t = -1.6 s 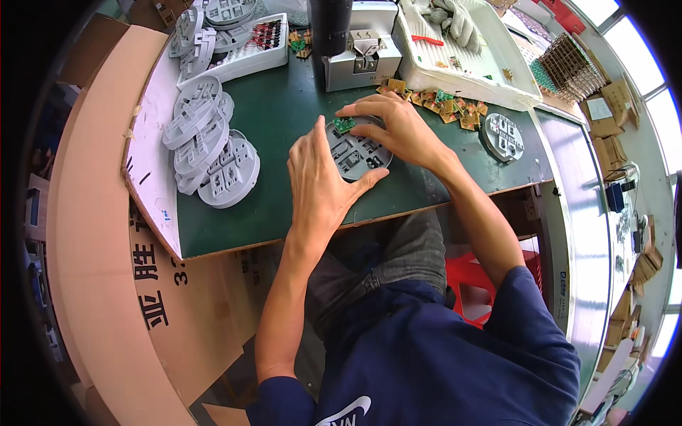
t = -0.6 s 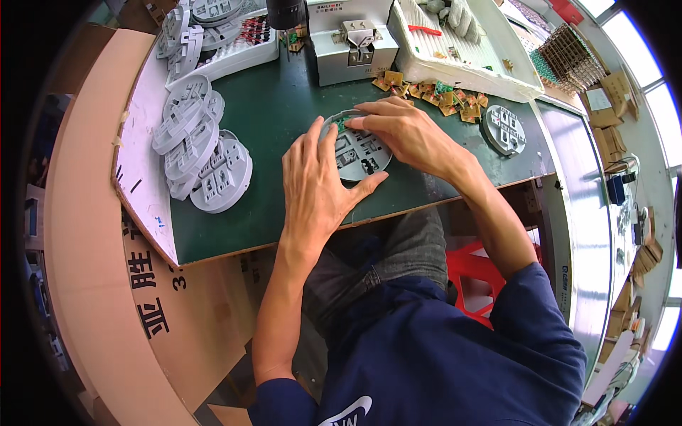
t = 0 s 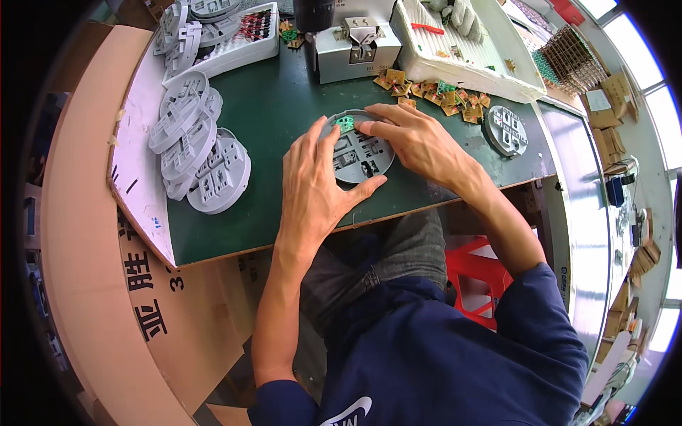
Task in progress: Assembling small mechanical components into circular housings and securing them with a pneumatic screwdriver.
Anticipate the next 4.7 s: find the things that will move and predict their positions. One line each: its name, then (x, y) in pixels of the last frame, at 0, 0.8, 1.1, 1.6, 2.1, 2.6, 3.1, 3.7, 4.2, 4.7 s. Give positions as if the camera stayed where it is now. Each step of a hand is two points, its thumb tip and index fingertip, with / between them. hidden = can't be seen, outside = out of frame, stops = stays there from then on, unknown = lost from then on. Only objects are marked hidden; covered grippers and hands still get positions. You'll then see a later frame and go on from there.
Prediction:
black pneumatic screwdriver: (313, 15) (313, 15) outside outside (380, 27) (369, 36) (349, 37) (348, 11) outside outside
round grey plastic housing: (359, 147) (358, 146) (359, 145) (360, 146) (360, 145) (361, 146) (362, 146) (358, 148) (351, 144) (516, 113)
round grey plastic housing: (173, 125) (173, 125) (173, 125) (173, 125) (173, 125) (173, 125) (173, 125) (173, 125) (176, 123) (134, 105)
left hand: (373, 177)/(335, 127) (378, 178)/(331, 127) (380, 178)/(333, 125) (380, 179)/(333, 128) (381, 178)/(334, 125) (378, 177)/(335, 125) (380, 177)/(334, 125) (353, 158)/(311, 112) (200, 112)/(173, 113) (101, 99)/(131, 82)
right hand: (391, 137)/(361, 124) outside outside outside outside outside (298, 23)/(318, 32) outside (351, 170)/(341, 135) (526, 97)/(516, 96)

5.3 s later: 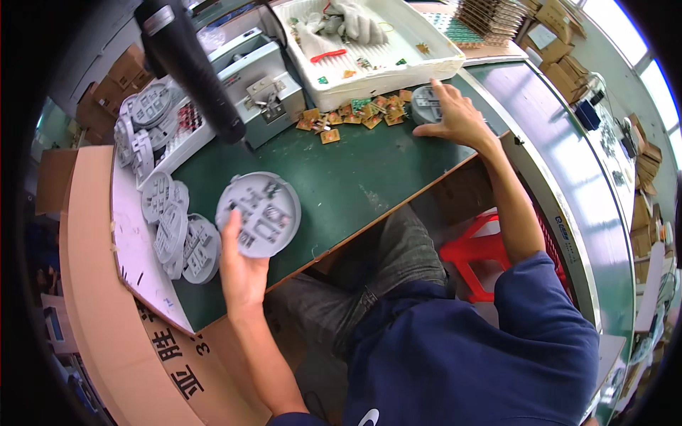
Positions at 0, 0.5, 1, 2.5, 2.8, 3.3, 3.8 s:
round grey plastic housing: (432, 103) (530, 99) hidden (519, 192) stops
round grey plastic housing: (429, 114) (528, 104) hidden (524, 258) stops
round grey plastic housing: (258, 214) (284, 205) (300, 207) (289, 197) stops
small green circuit board: hidden hidden hidden (301, 191) (311, 195) (315, 199) (323, 193)
left hand: (230, 212)/(245, 195) (258, 204)/(272, 191) (282, 194)/(279, 180) (296, 195)/(296, 193) (299, 206)/(297, 190) (303, 209)/(298, 201) (310, 207)/(304, 195)
right hand: (416, 133)/(437, 81) (516, 107)/(532, 89) (488, 85)/(488, 63) (315, 203)/(296, 171) (324, 202)/(305, 179) (326, 206)/(305, 182) (328, 210)/(307, 185)

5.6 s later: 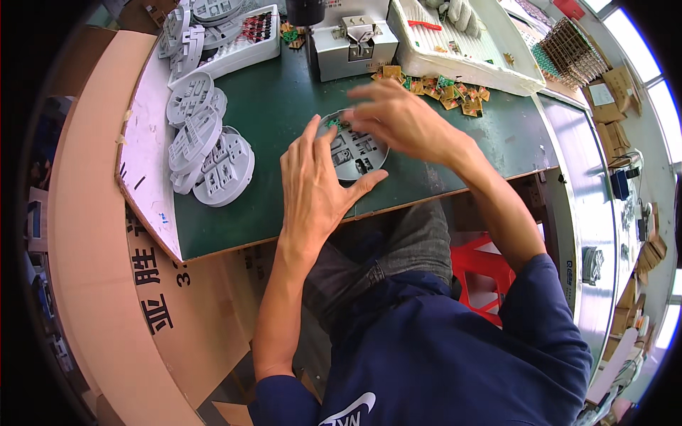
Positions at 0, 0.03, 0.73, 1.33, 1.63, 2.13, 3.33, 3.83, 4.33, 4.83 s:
black pneumatic screwdriver: (305, 12) (305, 12) outside (372, 18) (359, 32) (345, 40) outside stops
round grey plastic housing: (353, 145) (352, 144) (355, 148) (355, 148) (356, 148) hidden (352, 153) (444, 103) (573, 176) (596, 248)
round grey plastic housing: (195, 140) (195, 140) (195, 140) (195, 140) (195, 140) (195, 140) (197, 138) (282, 136) (334, 151) (335, 164)
right hand: (355, 118)/(348, 99) (352, 106)/(345, 80) outside outside (312, 7)/outside (299, 28)/(315, 32) (325, 104)/(335, 42) (447, 109)/(451, 90) (593, 174)/(601, 173) (472, 117)/(477, 92)

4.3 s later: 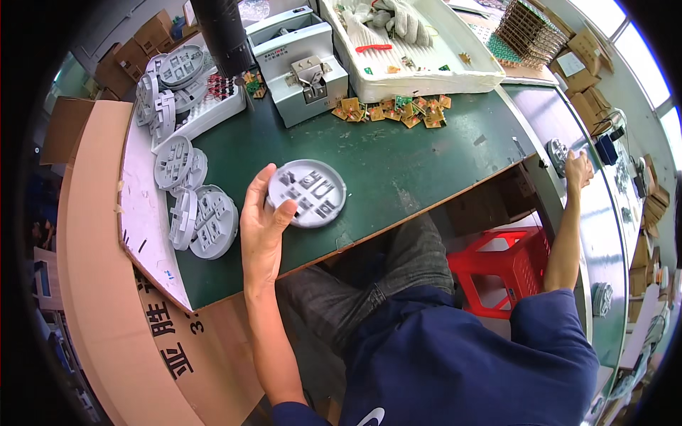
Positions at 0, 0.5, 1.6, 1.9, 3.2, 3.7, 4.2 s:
round grey plastic housing: (559, 158) (572, 268) stops
round grey plastic housing: (307, 193) (313, 202) (342, 170) (342, 170) (342, 170) (342, 170) (338, 181)
small green circuit board: hidden hidden (364, 168) (350, 181) (361, 188) (378, 128) (340, 146)
left hand: (302, 196)/(276, 162) (345, 238)/(299, 188) (348, 187)/(350, 166) (343, 194)/(336, 168) (344, 203)/(340, 190) (365, 212)/(323, 139) (366, 206)/(314, 156)
right hand: (579, 149)/(587, 147) (443, 126)/(442, 99) (371, 189)/(358, 153) (355, 200)/(337, 168) unknown

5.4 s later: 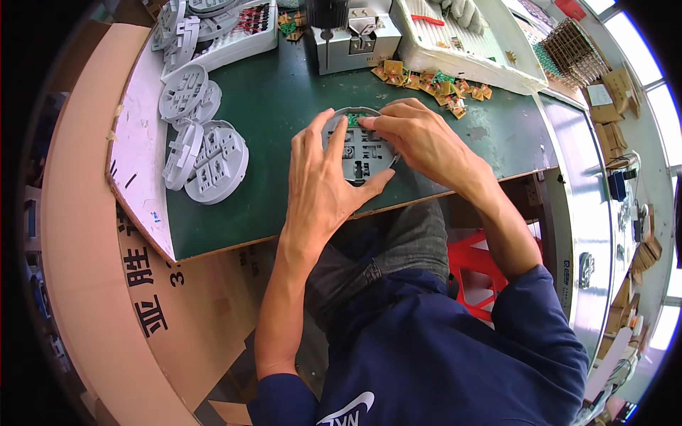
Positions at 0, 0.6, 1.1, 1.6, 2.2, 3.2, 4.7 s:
black pneumatic screwdriver: (327, 13) outside outside (393, 14) (379, 33) (363, 3) outside
round grey plastic housing: (360, 145) (363, 144) (359, 142) (358, 141) (360, 142) (356, 142) (571, 150)
round grey plastic housing: (182, 155) (182, 155) (182, 155) (182, 155) (182, 155) (182, 155) (335, 129)
left hand: (383, 174)/(342, 121) (384, 173)/(340, 119) (386, 170)/(337, 120) (384, 169)/(338, 117) (386, 171)/(339, 118) (335, 138)/(283, 97) (320, 117)/(324, 112)

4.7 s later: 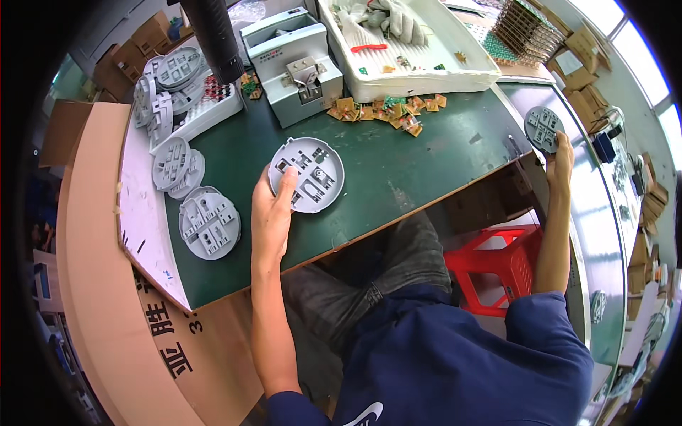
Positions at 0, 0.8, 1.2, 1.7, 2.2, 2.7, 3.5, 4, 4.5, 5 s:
round grey plastic housing: (545, 129) (463, 129) stops
round grey plastic housing: (306, 175) (317, 185) (316, 184) (316, 184) (316, 184) (316, 184) (318, 184) (320, 181) stops
small green circuit board: hidden (411, 126) (388, 135) (353, 164) (340, 172) (348, 168) (356, 165) (311, 146) (320, 146) (301, 158)
left hand: (290, 167)/(294, 161) (290, 170)/(288, 159) (341, 167)/(334, 143) (338, 168)/(346, 159) (323, 169)/(331, 166) (334, 180)/(331, 172) (340, 202)/(306, 161) (341, 211)/(284, 157) (345, 202)/(273, 155) (341, 203)/(284, 152)
right hand: (555, 130)/(550, 128) (411, 132)/(409, 114) (390, 142)/(393, 125) (347, 184)/(353, 159) (356, 181)/(336, 156) (352, 181)/(339, 158) (356, 180)/(341, 156) (322, 157)/(314, 137) (328, 157)/(322, 134) (312, 162)/(300, 144)

